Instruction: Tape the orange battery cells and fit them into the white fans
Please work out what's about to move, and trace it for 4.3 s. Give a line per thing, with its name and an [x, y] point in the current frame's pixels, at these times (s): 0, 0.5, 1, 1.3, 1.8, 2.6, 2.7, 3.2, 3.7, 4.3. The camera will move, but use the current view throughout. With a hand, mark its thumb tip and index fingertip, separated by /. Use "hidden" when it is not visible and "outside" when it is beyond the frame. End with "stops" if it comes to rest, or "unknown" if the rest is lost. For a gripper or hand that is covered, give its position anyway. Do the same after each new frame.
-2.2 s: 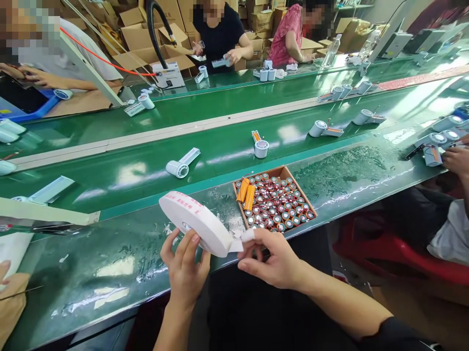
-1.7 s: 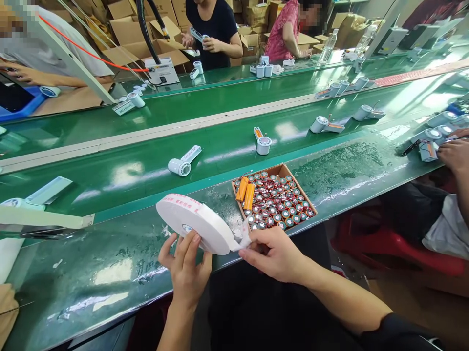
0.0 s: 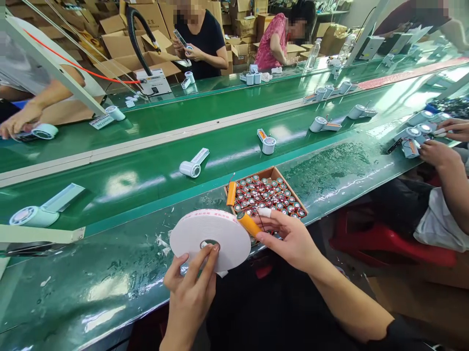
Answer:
white tape roll: [210, 241] [217, 246] [162, 250] [167, 241] stops
orange battery cell: [250, 225] [269, 216] [362, 175] [355, 175] [341, 171] [214, 142] [214, 142] [221, 144] [222, 147] [228, 144]
white handheld fan: [193, 166] [193, 166] [193, 166] [208, 149] [206, 153] [212, 152] [213, 154] [215, 152] [217, 149] [224, 148]
left hand: [206, 265]/[216, 247] [236, 266]/[225, 252] [166, 260]/[152, 241] [215, 170]/[216, 162] [199, 167]/[204, 160] [215, 164]/[211, 161] [217, 163]/[212, 161] [220, 154]/[215, 154] [222, 148]/[216, 148] [226, 146]/[222, 146]
right hand: [254, 237]/[251, 217] [262, 223]/[276, 194] [355, 176]/[376, 164] [351, 182]/[372, 168] [339, 182]/[358, 167] [222, 151]/[213, 145] [223, 151]/[213, 146] [229, 151]/[224, 148] [226, 157]/[221, 155] [230, 150]/[229, 150]

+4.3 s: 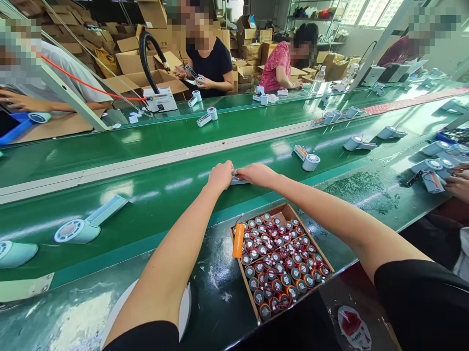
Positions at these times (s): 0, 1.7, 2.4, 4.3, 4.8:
white tape roll: [154, 312] [154, 312] [163, 316] [202, 323] [148, 305]
orange battery cell: [240, 176] [295, 195] stops
orange battery cell: [238, 240] [238, 240] [238, 240] [250, 294] [240, 312]
white handheld fan: [235, 179] [282, 196] stops
left hand: [235, 171]/[230, 171] [179, 282]/[177, 262] outside/[156, 322] [193, 344]/[204, 319] [184, 320]/[148, 307]

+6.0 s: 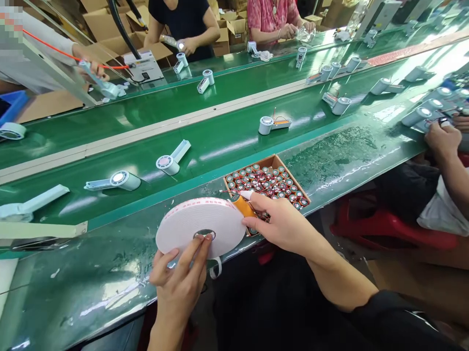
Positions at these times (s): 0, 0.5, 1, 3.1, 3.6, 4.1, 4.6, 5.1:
white tape roll: [201, 230] [215, 237] [169, 249] [168, 238] [181, 226] [187, 213] [176, 220] [169, 227]
orange battery cell: [245, 209] [264, 197] [313, 137] [258, 131] stops
left hand: [196, 252]/[208, 237] [227, 260]/[225, 243] [181, 228]/[175, 208] [189, 190]/[194, 179] [186, 250]/[181, 223] [199, 236]/[189, 224] [197, 239]/[179, 231] [200, 241]/[179, 236]
right hand: [246, 220]/[237, 199] [251, 207]/[253, 193] [311, 149]/[322, 126] unknown

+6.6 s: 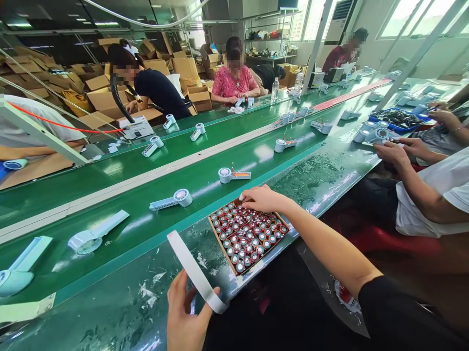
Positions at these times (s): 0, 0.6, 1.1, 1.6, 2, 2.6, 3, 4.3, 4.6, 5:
white tape roll: [193, 271] [198, 266] [197, 257] [206, 257] [210, 263] [146, 268] stops
orange battery cell: [239, 202] [261, 199] [258, 223] [259, 222] [257, 211] [259, 180] [259, 172] [246, 162] [244, 163] [242, 158]
white handheld fan: [177, 199] [177, 199] [177, 199] [177, 199] [177, 199] [203, 193] hidden [243, 169] [242, 169] [239, 166]
left hand: [215, 283]/[192, 267] [218, 283]/[197, 265] [207, 284]/[206, 267] [213, 279]/[214, 264] [224, 281]/[211, 264] [212, 188]/[201, 197] unknown
right hand: [245, 204]/[243, 201] [269, 182]/[261, 177] [248, 242]/[239, 231] [244, 244]/[244, 237] [268, 210]/[272, 197] unknown

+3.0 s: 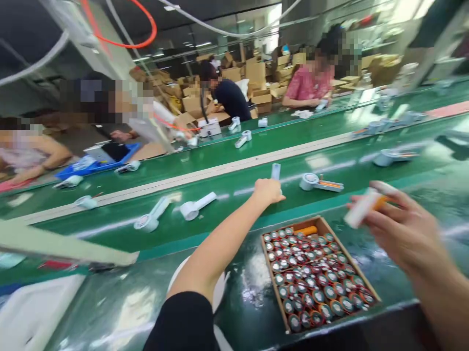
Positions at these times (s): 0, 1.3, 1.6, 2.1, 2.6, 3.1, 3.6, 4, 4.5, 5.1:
white tape roll: [199, 285] [199, 285] [199, 285] [199, 285] [199, 285] [200, 281] [209, 271] [262, 279] [263, 273] [261, 277]
orange battery cell: [366, 208] [312, 181] [308, 182] [308, 175] [353, 171] stops
orange battery cell: [306, 231] [306, 231] [306, 231] [306, 231] [316, 239] [331, 251] [356, 270] [396, 296] [379, 290] [343, 290]
white handheld fan: hidden [308, 184] [306, 184] [302, 180] [344, 177] stops
right hand: [369, 214]/[377, 191] [314, 188]/[312, 183] [313, 188]/[309, 184] [311, 184]/[308, 182] [309, 223]/[304, 224] [313, 228]/[311, 226] [364, 278]/[336, 232] [404, 304]/[395, 268] [375, 295]/[369, 273] [341, 302]/[326, 257]

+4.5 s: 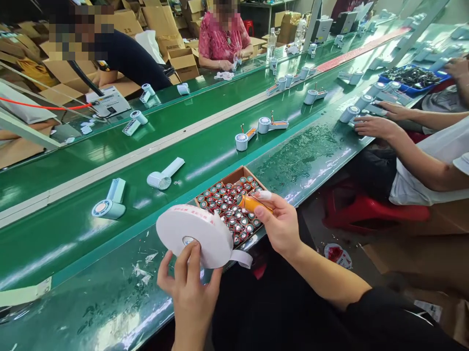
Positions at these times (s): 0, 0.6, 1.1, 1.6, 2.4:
white tape roll: [194, 237] [198, 241] [205, 250] [122, 286] [126, 279]
orange battery cell: [256, 205] [242, 217] [249, 206] [307, 190] [291, 152]
white handheld fan: [163, 176] [163, 176] [163, 176] [163, 176] [198, 159]
left hand: [215, 259]/[201, 241] [213, 265]/[207, 242] [231, 265]/[214, 247] [154, 265]/[127, 249] [194, 175]/[201, 170]
right hand: [254, 209]/[255, 197] [240, 225]/[235, 200] [245, 209]/[247, 196] [307, 189]/[305, 182] [290, 151]/[291, 138]

